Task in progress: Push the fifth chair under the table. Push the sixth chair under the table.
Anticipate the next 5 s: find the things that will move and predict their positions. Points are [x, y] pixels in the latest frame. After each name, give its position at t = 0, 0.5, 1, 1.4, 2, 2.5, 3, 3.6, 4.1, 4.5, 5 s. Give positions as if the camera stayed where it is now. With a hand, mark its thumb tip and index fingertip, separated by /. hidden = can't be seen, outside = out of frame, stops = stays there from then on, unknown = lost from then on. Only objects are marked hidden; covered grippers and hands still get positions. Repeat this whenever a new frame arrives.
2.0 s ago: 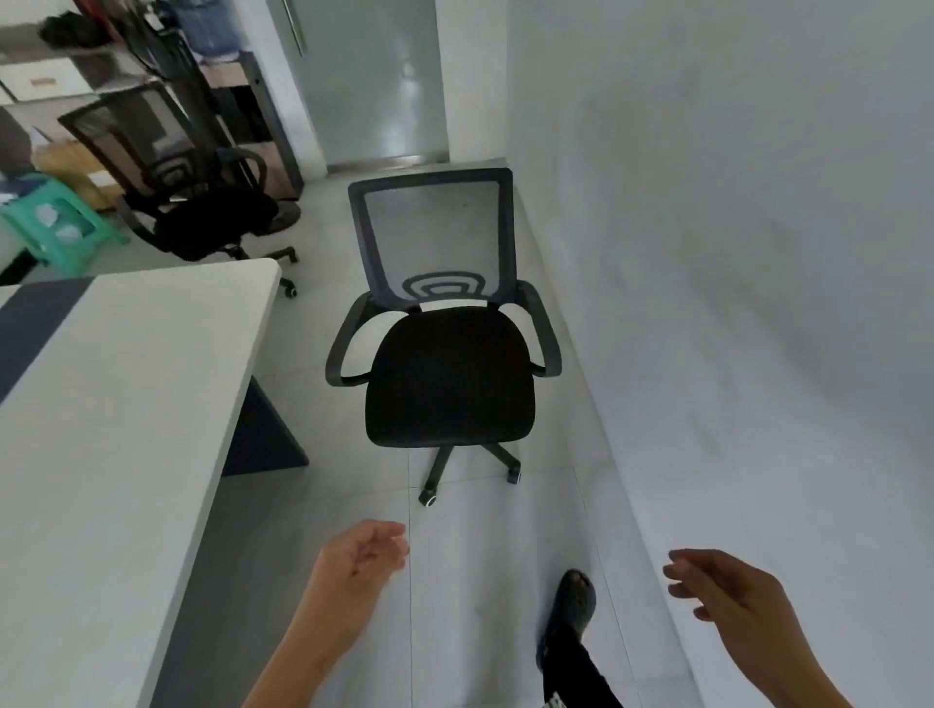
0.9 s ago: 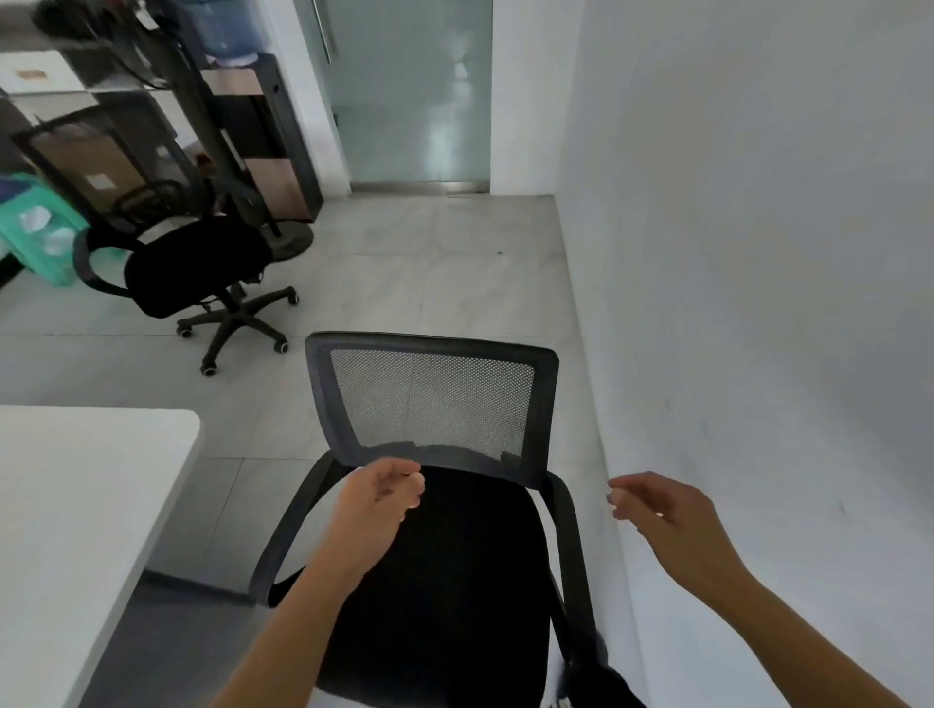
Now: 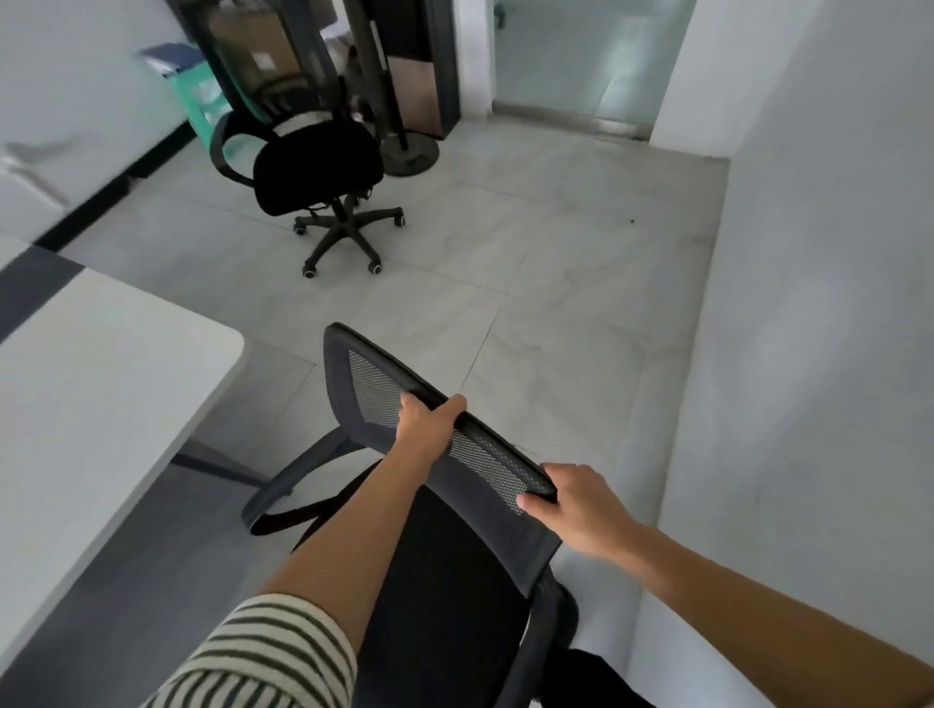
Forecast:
black mesh-back office chair: [430, 518] [303, 628] [167, 692] outside outside outside outside outside outside stops
left hand: [466, 394]/[423, 400] [336, 626]/[309, 571] outside outside outside outside outside outside outside outside [168, 622]/[180, 614]
right hand: [519, 496]/[546, 505] outside outside outside/[114, 676] outside outside outside outside outside outside [455, 612]/[444, 610]

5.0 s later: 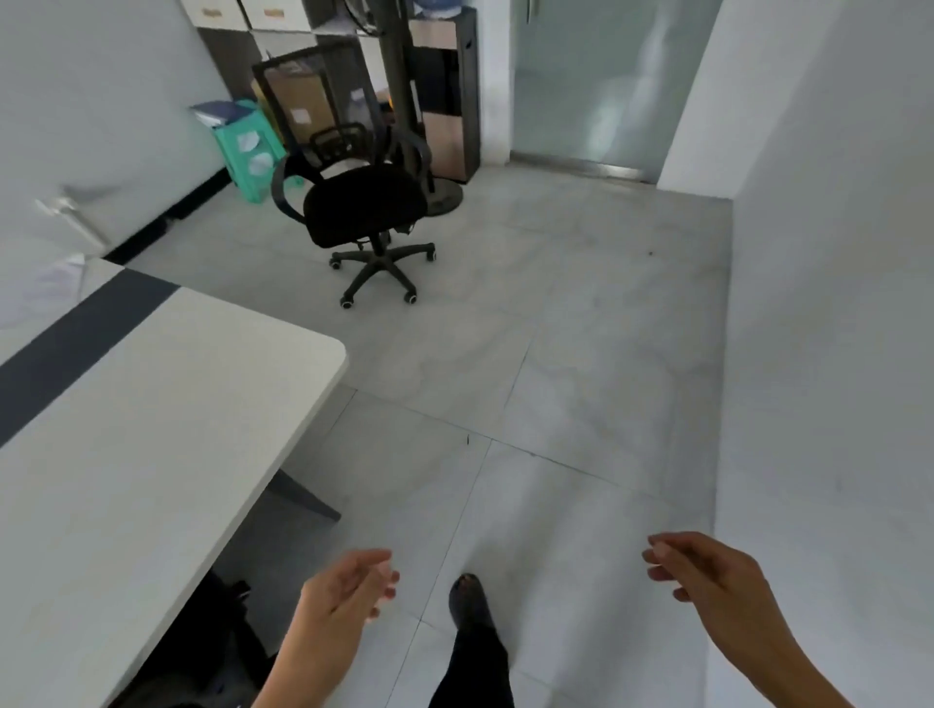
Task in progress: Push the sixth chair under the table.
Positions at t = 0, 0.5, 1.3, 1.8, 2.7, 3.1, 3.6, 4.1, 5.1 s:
black mesh-back office chair: [355, 175] [355, 175] [355, 175] [355, 175] [355, 175] [330, 168] [356, 174] [377, 187] [355, 250]
left hand: [384, 574]/[395, 566] [463, 253]/[473, 245] [494, 110]/[499, 108] [449, 34]/[452, 32] [356, 18]/[354, 25] [336, 44]/[313, 56] [372, 46]/[343, 54] [406, 68]/[386, 76] [364, 105]/[352, 120]
right hand: [658, 553]/[647, 551] [660, 282]/[655, 278] [611, 76]/[607, 75] [539, 35]/[536, 32] [409, 7]/[407, 7] [383, 12]/[381, 11] [360, 27]/[358, 24] [351, 51]/[350, 66] [290, 105]/[296, 116]

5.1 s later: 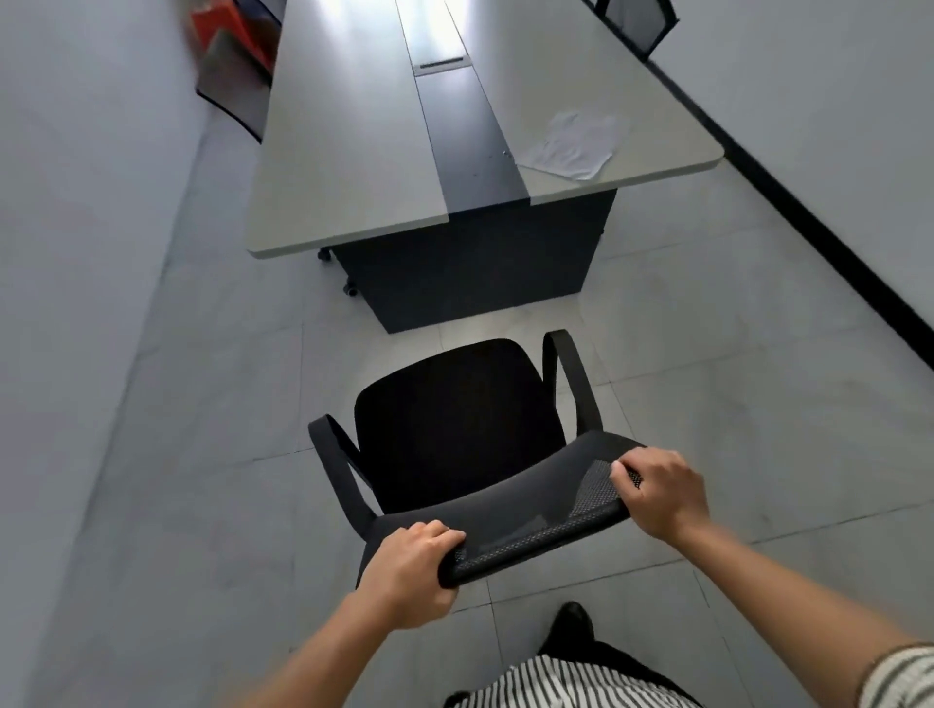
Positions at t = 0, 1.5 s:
black mesh-back office chair: [474, 467] [494, 326]
left hand: [456, 573]/[469, 526] [443, 309]/[452, 304]
right hand: [620, 461]/[627, 481] [576, 269]/[580, 285]

